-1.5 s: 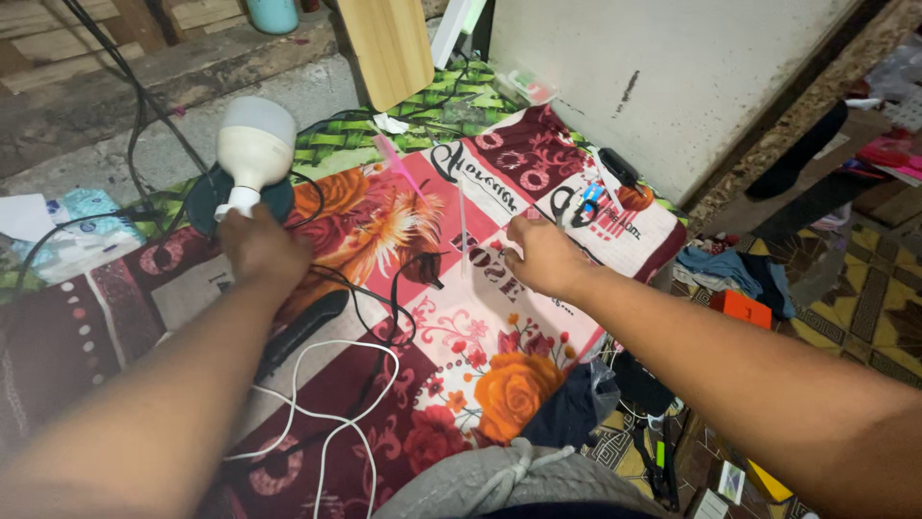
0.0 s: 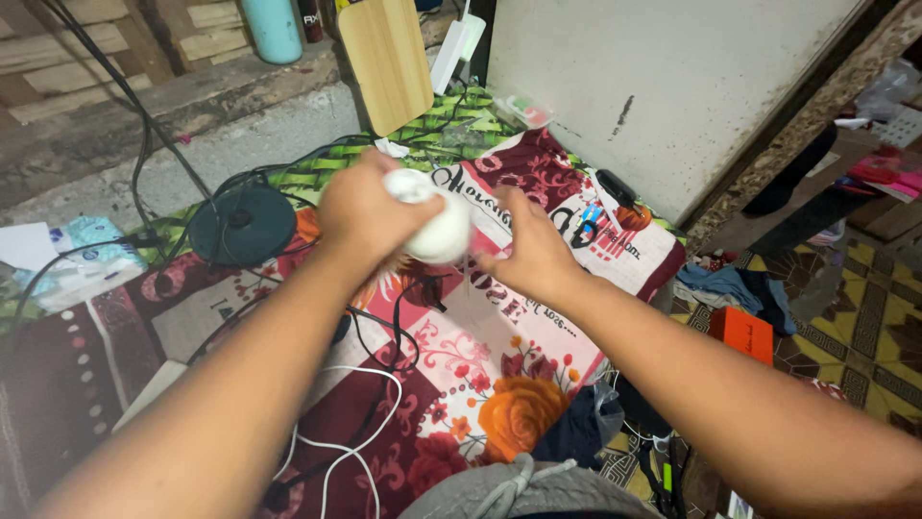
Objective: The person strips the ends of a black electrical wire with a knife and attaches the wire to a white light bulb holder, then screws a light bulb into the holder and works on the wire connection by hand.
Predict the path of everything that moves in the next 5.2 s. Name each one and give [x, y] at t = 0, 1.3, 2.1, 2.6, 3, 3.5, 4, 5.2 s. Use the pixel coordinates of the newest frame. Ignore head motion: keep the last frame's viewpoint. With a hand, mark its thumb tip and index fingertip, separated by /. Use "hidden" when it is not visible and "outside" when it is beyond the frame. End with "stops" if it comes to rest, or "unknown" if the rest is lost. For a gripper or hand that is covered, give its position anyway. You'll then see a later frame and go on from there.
white light bulb: [441, 231] [458, 342] [481, 358] [482, 338] [472, 315] [501, 304] [501, 304] [474, 288]
white bulb holder with black wire: [409, 187] [452, 270] [483, 317] [502, 285] [484, 282] [462, 278] [462, 278] [496, 218]
long knife with black handle: [337, 329] [337, 329] [276, 395] [331, 279] [523, 193] [566, 218] [557, 282] [718, 83]
left hand: [441, 206]/[392, 175] [441, 303]/[439, 243] [319, 368]/[300, 345] [390, 214]/[379, 188] [504, 213]/[526, 166] [469, 147]/[473, 141] [520, 204]/[519, 166] [510, 251]/[492, 194]
right hand: [482, 257]/[500, 194] [454, 308]/[469, 240] [486, 345]/[488, 290] [487, 318]/[502, 247] [500, 263]/[511, 218] [533, 208]/[545, 195] [501, 260]/[524, 255] outside/[759, 20]

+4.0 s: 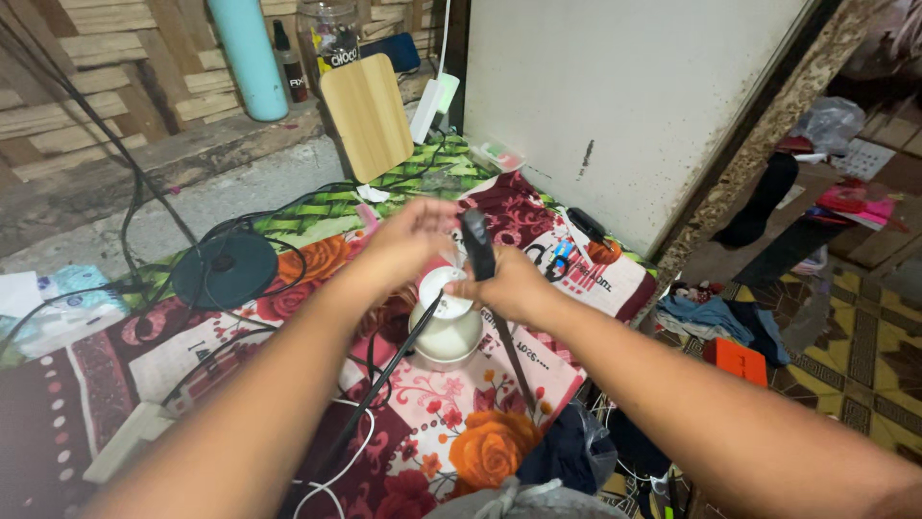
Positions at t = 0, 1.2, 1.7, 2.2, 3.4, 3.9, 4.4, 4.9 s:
white light bulb: [447, 332] [417, 317] [418, 315] [418, 314] [428, 325] [427, 326] [369, 251] [336, 266]
white bulb holder with black wire: [445, 293] [441, 254] [432, 255] [434, 254] [445, 271] [445, 272] [438, 267] [396, 284]
long knife with black handle: [496, 310] [594, 133] [571, 145] [575, 135] [608, 143] [608, 147] [601, 156] [546, 257]
left hand: [457, 240]/[459, 207] [457, 283]/[440, 232] [448, 281]/[433, 233] [449, 282]/[434, 231] [457, 301]/[447, 248] [457, 301]/[448, 251] [439, 290]/[449, 241] [399, 302]/[400, 260]
right hand: [446, 292]/[468, 287] [649, 54]/[634, 81] [572, 119]/[595, 110] [571, 122]/[586, 113] [595, 135]/[606, 123] [591, 139]/[603, 126] [588, 148]/[602, 136] [551, 245]/[561, 247]

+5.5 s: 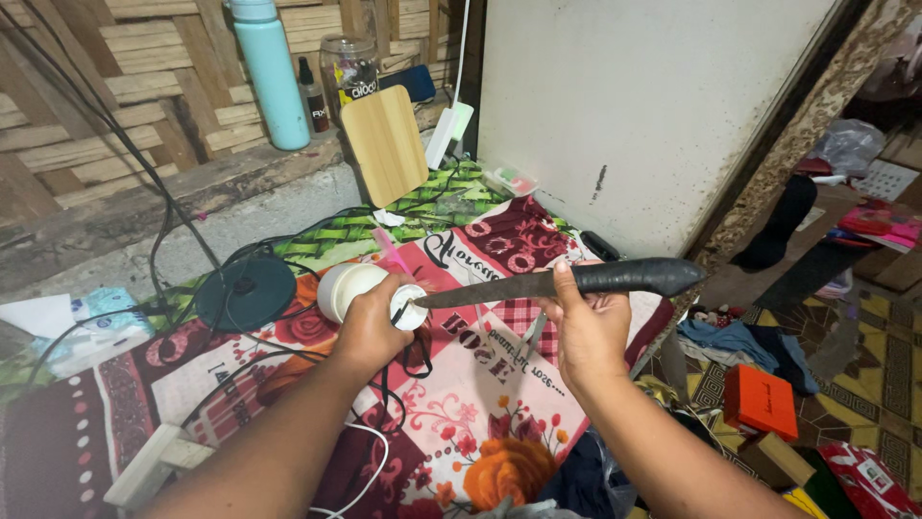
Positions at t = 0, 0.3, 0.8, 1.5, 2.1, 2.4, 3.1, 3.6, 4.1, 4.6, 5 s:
white light bulb: [350, 291] [350, 291] [348, 291] [349, 289] [348, 290] [342, 289] [333, 284] [325, 282] stops
white bulb holder with black wire: [409, 306] [407, 305] [406, 305] [407, 303] [407, 304] [403, 303] [390, 300] [380, 299] [380, 298] [375, 295] [375, 303]
long knife with black handle: [555, 283] [554, 281] [553, 285] [555, 282] [548, 287] [544, 300] [531, 299] [505, 352] [495, 355] [496, 348] [505, 363]
left hand: [413, 330]/[414, 285] [411, 329]/[412, 283] [412, 331]/[413, 285] [413, 328]/[413, 280] [412, 326]/[412, 286] [408, 320]/[405, 282] [395, 324]/[392, 280] [392, 323]/[383, 277] [389, 322]/[387, 279] [384, 320]/[369, 273] [380, 328]/[371, 277]
right hand: [560, 265]/[571, 272] [560, 266]/[571, 271] [559, 268]/[571, 273] [558, 267]/[571, 271] [539, 271]/[554, 285] [551, 284]/[555, 293] [541, 296]/[528, 299] [518, 360]/[484, 346] [480, 350]/[501, 383] [501, 338]/[505, 365] [500, 342]/[509, 378]

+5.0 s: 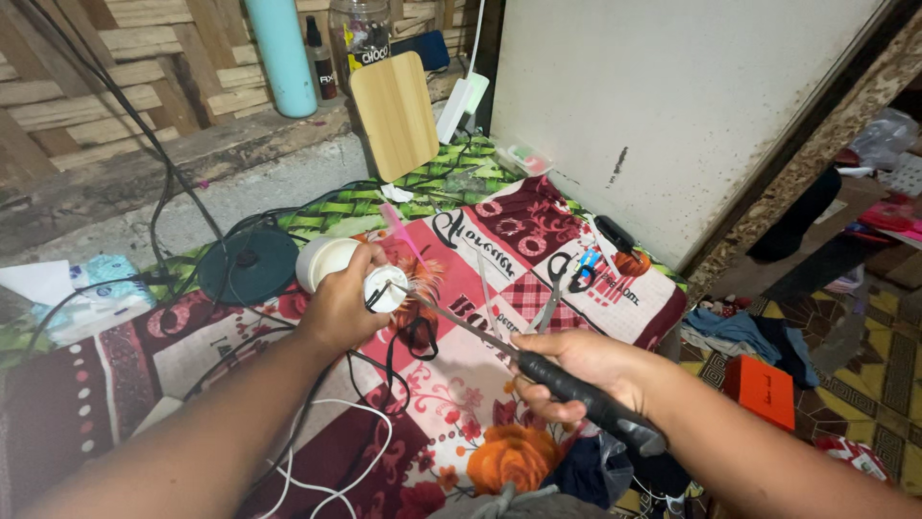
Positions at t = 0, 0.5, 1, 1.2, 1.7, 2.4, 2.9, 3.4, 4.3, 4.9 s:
white light bulb: [327, 264] [325, 268] [327, 270] [325, 266] [327, 275] [332, 246] [332, 265] [334, 245] [463, 234] [506, 225]
white bulb holder with black wire: [385, 288] [384, 295] [388, 289] [389, 291] [387, 314] [392, 279] [389, 295] [382, 288] [430, 321] [453, 326]
long knife with black handle: [521, 359] [509, 370] [516, 371] [513, 374] [495, 394] [490, 354] [510, 400] [510, 386] [484, 388] [484, 388]
left hand: [389, 314]/[381, 261] [389, 321]/[381, 266] [397, 318]/[383, 265] [399, 315]/[388, 258] [347, 283]/[361, 299] [382, 248]/[404, 263] [384, 265]/[408, 280] [383, 257]/[395, 268] [450, 322]/[439, 311] [474, 305]/[493, 318]
right hand: [516, 337]/[525, 375] [508, 384]/[515, 381] [510, 353]/[507, 372] [509, 356]/[502, 375] [485, 384]/[482, 409] [503, 364]/[514, 374] [497, 377]/[500, 408] [493, 367]/[498, 387] [490, 241]/[470, 257] [537, 227]/[484, 222]

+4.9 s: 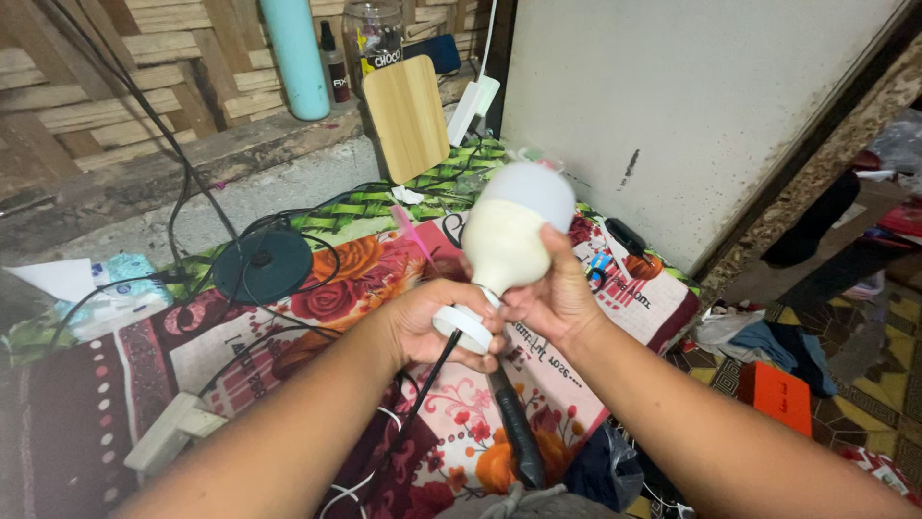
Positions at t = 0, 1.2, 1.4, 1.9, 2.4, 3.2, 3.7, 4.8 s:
white light bulb: [517, 225] [501, 247] [489, 225] [439, 269] [372, 213] stops
white bulb holder with black wire: [464, 326] [470, 315] [458, 308] [448, 324] [405, 276] [406, 265] [398, 268] [388, 272]
long knife with black handle: [503, 392] [503, 392] [503, 392] [503, 392] [503, 392] [524, 364] [500, 394] [490, 391]
left hand: [484, 305]/[504, 318] [485, 328]/[475, 318] [490, 283]/[498, 296] [470, 297]/[477, 306] [409, 241]/[433, 252] [399, 230]/[410, 235] [393, 237]/[403, 237] [385, 240]/[399, 243]
right hand: [548, 228]/[495, 223] [478, 240]/[463, 255] [502, 235]/[464, 266] [476, 272]/[467, 283] [445, 311]/[425, 272] [518, 391]/[524, 397] [507, 424]/[531, 415] [495, 416]/[517, 410]

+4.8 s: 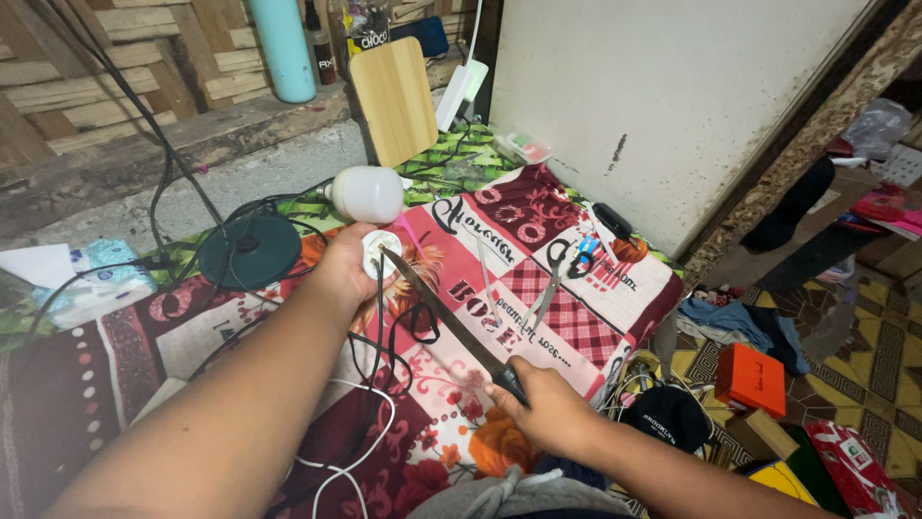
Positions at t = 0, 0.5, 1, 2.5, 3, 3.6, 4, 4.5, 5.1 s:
long knife with black handle: [487, 362] [488, 361] [488, 358] [503, 350] [493, 346] [489, 344] stops
left hand: [377, 222]/[391, 225] [373, 224]/[386, 227] [374, 228]/[387, 229] [380, 222]/[392, 227] [380, 217]/[386, 223] [368, 219]/[382, 222] [368, 218]/[382, 220] [366, 212]/[379, 215] [353, 222]/[369, 230]
right hand: [490, 390]/[510, 384] [490, 390]/[512, 390] [489, 389]/[512, 385] [496, 362]/[513, 397] [503, 335]/[506, 372] [474, 365]/[514, 389] [486, 365]/[506, 366] [514, 329]/[472, 353] [497, 337]/[495, 348]

